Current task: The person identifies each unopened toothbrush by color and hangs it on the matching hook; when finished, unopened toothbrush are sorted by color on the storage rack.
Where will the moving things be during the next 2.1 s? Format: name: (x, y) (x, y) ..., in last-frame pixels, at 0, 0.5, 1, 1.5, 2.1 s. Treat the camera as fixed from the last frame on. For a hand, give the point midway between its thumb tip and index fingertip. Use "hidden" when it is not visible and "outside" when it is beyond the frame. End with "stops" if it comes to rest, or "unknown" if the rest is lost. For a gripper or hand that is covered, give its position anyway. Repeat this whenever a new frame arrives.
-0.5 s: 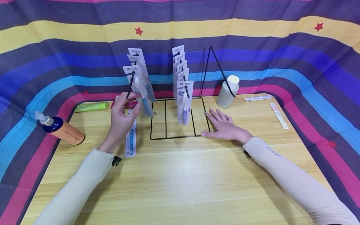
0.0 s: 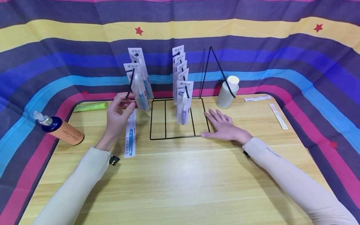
blue toothbrush in blister pack: (130, 134) (130, 134) (130, 133) (118, 136) (112, 117)
left hand: (131, 99) (124, 121) (126, 130) (114, 133) (107, 122)

